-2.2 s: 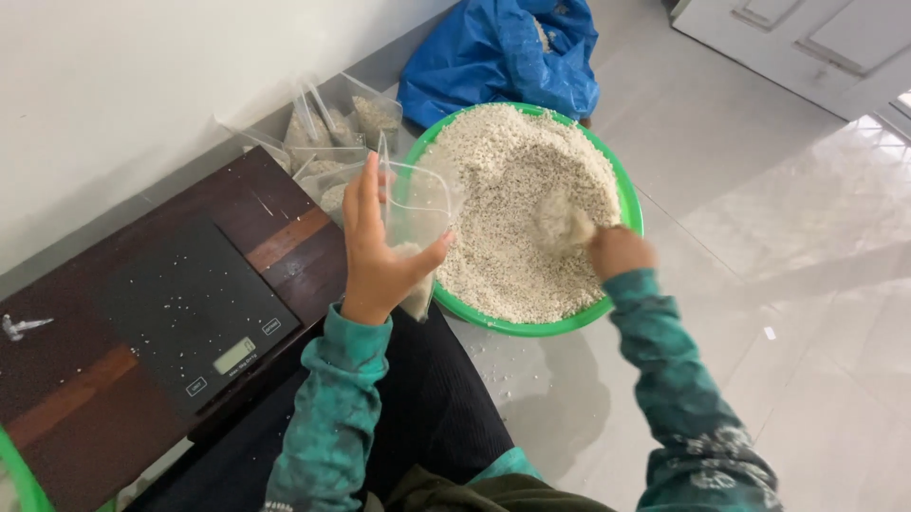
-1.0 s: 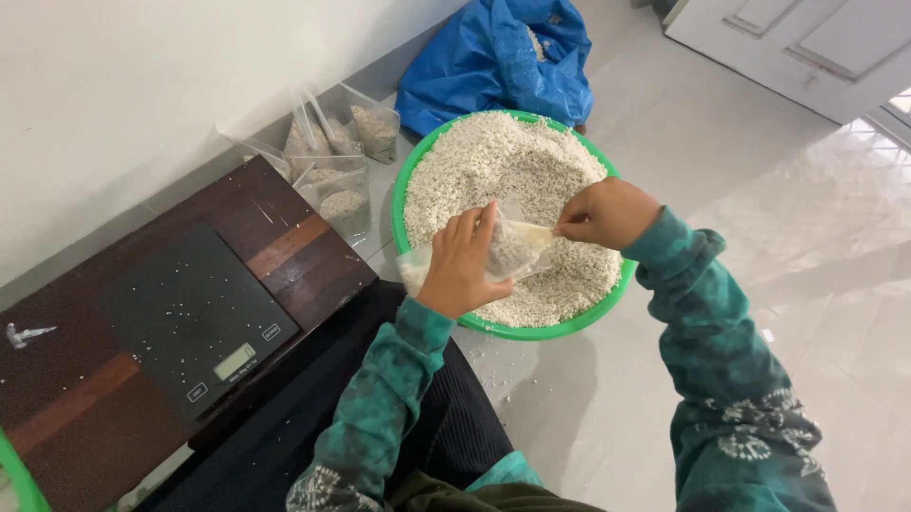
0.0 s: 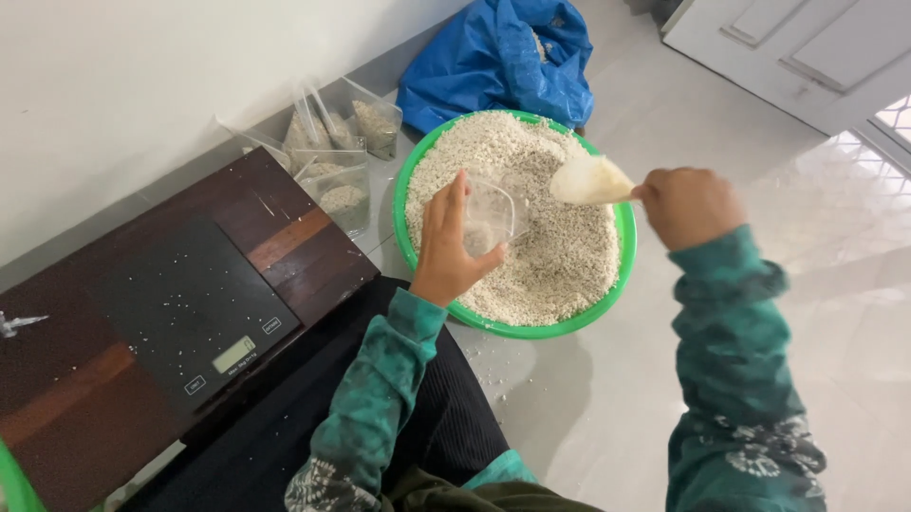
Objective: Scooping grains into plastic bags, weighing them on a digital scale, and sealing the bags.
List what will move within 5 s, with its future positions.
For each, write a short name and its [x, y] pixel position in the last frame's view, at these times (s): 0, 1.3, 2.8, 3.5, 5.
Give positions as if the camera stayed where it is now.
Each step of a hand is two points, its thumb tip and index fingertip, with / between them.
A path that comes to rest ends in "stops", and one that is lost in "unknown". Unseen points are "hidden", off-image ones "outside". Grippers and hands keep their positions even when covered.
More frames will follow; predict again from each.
clear zip bag of grains: [481, 228] [510, 231] [477, 238] [488, 233] [493, 255]
wooden spoon: [609, 185] [584, 209] [567, 226] [557, 201] [567, 309]
left hand: [502, 244]/[463, 171] [521, 261]/[496, 189] [498, 263]/[458, 191] [507, 256]/[471, 193] [495, 304]/[454, 227]
right hand: [641, 186]/[656, 198] [610, 225]/[615, 220] [600, 246]/[601, 240] [591, 230]/[591, 227] [497, 272]/[489, 242]

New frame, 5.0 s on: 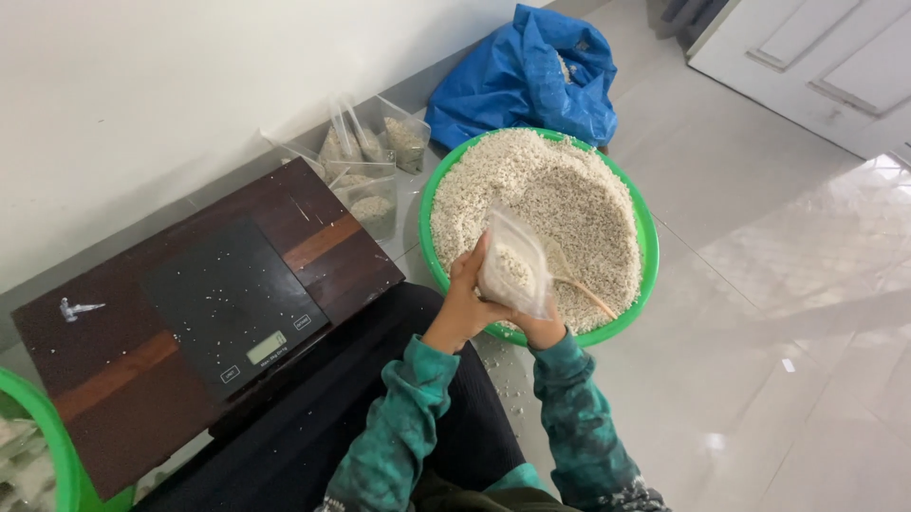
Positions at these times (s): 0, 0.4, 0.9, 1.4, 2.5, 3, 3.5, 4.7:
clear zip bag of grains: [514, 266] [536, 251] [553, 278] [551, 274] [553, 234] [501, 243] [540, 238] [189, 274]
left hand: [515, 312]/[477, 238] [523, 315]/[485, 234] [516, 333]/[511, 262] [527, 325]/[511, 271] [509, 300]/[480, 248] [500, 260]/[497, 232] [509, 303]/[495, 254] [155, 323]/[133, 287]
right hand: [517, 282]/[510, 253] [515, 292]/[529, 254] [525, 318]/[553, 258] [518, 304]/[573, 244] [510, 277]/[565, 235] [513, 292]/[538, 241] [512, 274]/[551, 247] [215, 318]/[211, 253]

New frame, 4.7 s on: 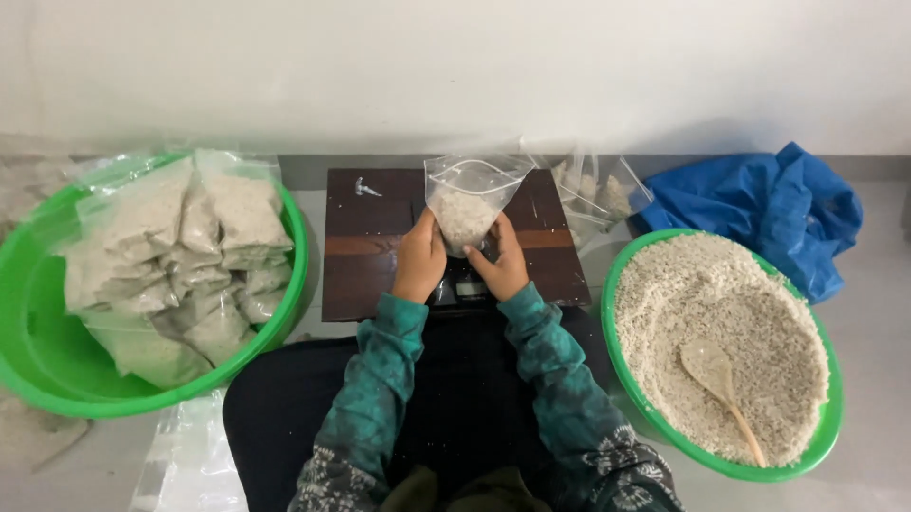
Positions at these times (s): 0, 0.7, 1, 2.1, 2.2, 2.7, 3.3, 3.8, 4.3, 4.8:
clear zip bag of grains: [465, 206] [466, 206] [466, 206] [466, 206] [466, 206] [530, 205] [671, 307] [653, 307] [672, 324] [721, 332]
wooden spoon: [723, 391] [723, 391] [723, 391] [723, 391] [723, 391] [723, 391] [710, 384] [707, 354] [798, 363] [846, 344]
left hand: [435, 225]/[436, 194] [404, 229]/[397, 206] [406, 231]/[399, 212] [424, 234]/[395, 203] [447, 232]/[407, 194] [554, 254]/[516, 186] [674, 330]/[688, 268] [645, 328]/[666, 271] [664, 341]/[694, 294] [736, 350]/[735, 294]
right hand: [461, 245]/[490, 200] [547, 230]/[550, 219] [542, 234]/[537, 226] [550, 239]/[547, 226] [532, 239]/[544, 210] [546, 276]/[572, 213] [718, 417]/[728, 412] [716, 380]/[724, 376] [825, 395]/[831, 395] [873, 385]/[871, 397]

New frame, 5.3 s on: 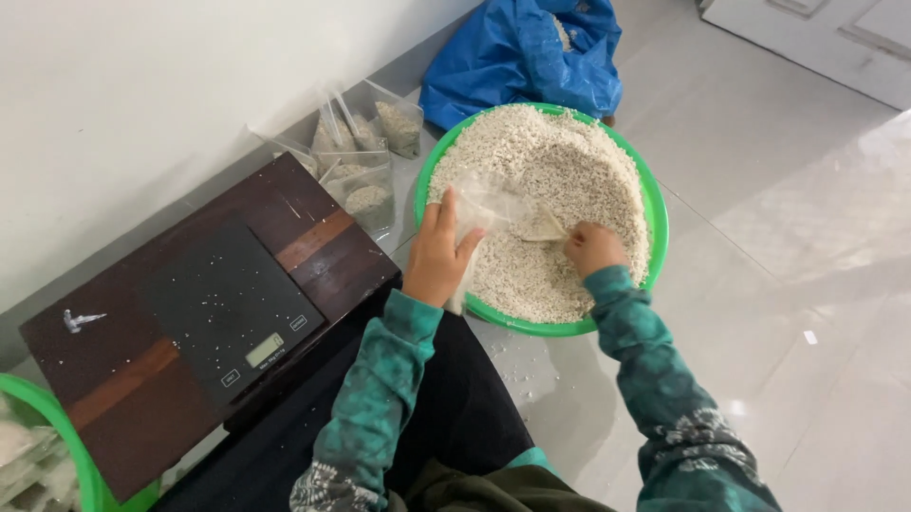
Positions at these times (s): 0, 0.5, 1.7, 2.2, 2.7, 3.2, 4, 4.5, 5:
clear zip bag of grains: [477, 220] [502, 224] [548, 226] [525, 211] [518, 205] [401, 183] [204, 264] [219, 259] [219, 259]
wooden spoon: [549, 229] [594, 193] [569, 265] stops
left hand: [483, 232]/[450, 191] [511, 241]/[479, 198] [518, 263]/[499, 223] [518, 260]/[495, 219] [498, 257]/[478, 215] [387, 265]/[352, 225] [206, 336]/[144, 308] [115, 378]/[79, 361] [133, 368]/[116, 354]
right hand: [570, 243]/[573, 237] [623, 213]/[625, 205] [511, 271]/[541, 228] [515, 261]/[550, 217] [505, 256]/[540, 210] [395, 260]/[416, 200] [215, 328]/[207, 248] [291, 241]/[287, 220] [310, 244]/[299, 240]

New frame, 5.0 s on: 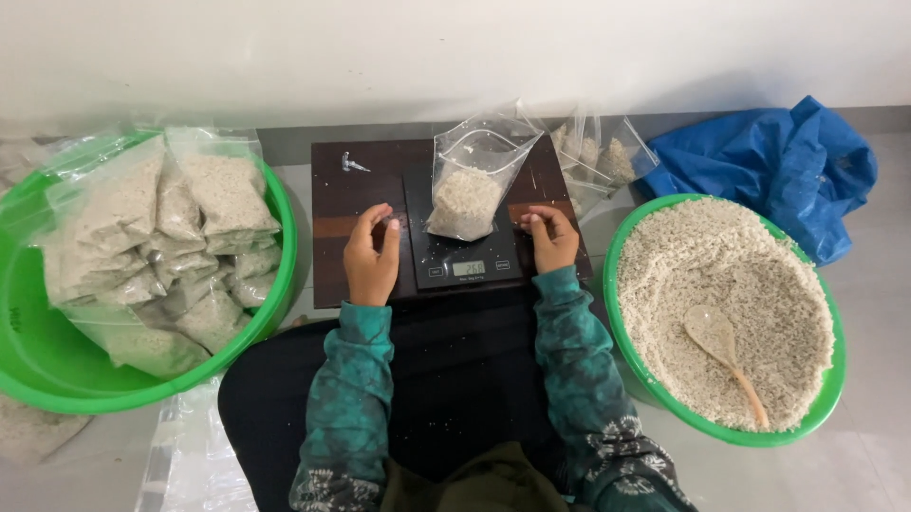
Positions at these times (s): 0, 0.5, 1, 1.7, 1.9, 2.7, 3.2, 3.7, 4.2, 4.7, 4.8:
clear zip bag of grains: [471, 185] [471, 185] [469, 188] [655, 283] [653, 289] [701, 300] [696, 298] [691, 299] [703, 310] stops
wooden spoon: [725, 356] [725, 356] [725, 356] [730, 348] [720, 346] [839, 328] [795, 357] [745, 349] [838, 338] [756, 383] [741, 391]
left hand: [393, 223]/[386, 206] [395, 226]/[388, 209] [490, 229]/[423, 175] [666, 319]/[667, 236] [659, 324]/[665, 242] [668, 330]/[712, 263] [675, 330]/[704, 260] [672, 334]/[700, 265] [674, 341]/[708, 274] [727, 348]/[701, 275] [737, 352]/[706, 280]
right hand: [537, 215]/[532, 207] [537, 216]/[530, 210] [504, 207]/[510, 183] [740, 379]/[756, 371] [737, 382]/[743, 379] [856, 378]/[863, 363] [804, 394]/[808, 383] [751, 378]/[758, 373] [843, 389]/[852, 384] [690, 375]/[733, 341] [667, 370]/[714, 330]

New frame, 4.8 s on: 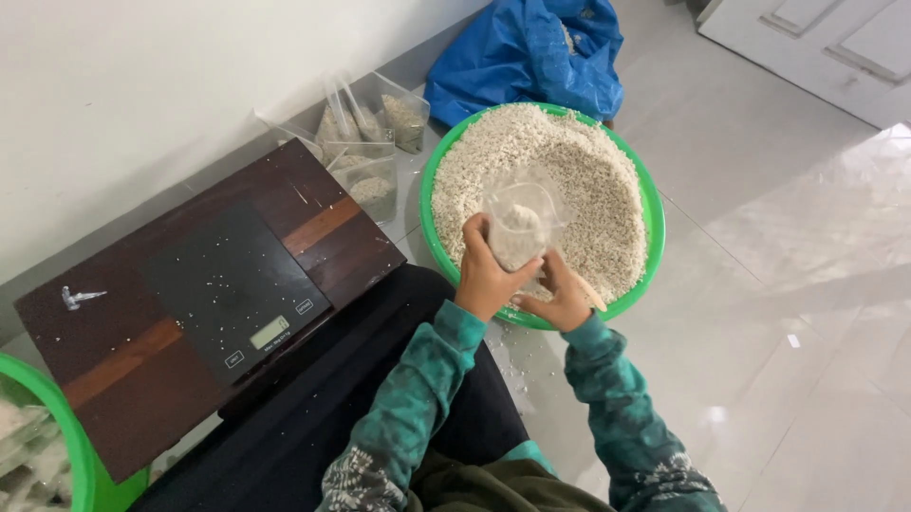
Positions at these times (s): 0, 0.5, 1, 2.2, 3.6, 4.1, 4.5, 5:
clear zip bag of grains: [518, 223] [564, 230] [561, 226] [182, 239] [205, 245] [205, 245] [187, 252] [257, 393]
left hand: [540, 264]/[485, 212] [512, 260]/[502, 224] [511, 266]/[509, 235] [195, 305]/[141, 270] [144, 342]/[105, 328] [115, 335]/[91, 315] [103, 258]/[86, 237] [139, 440]/[147, 424]
right hand: [513, 301]/[532, 242] [538, 267]/[560, 227] [535, 268]/[557, 225] [224, 290]/[200, 218] [301, 227]/[290, 225] [277, 216]/[265, 214] [186, 210]/[172, 186] [267, 320]/[257, 312]

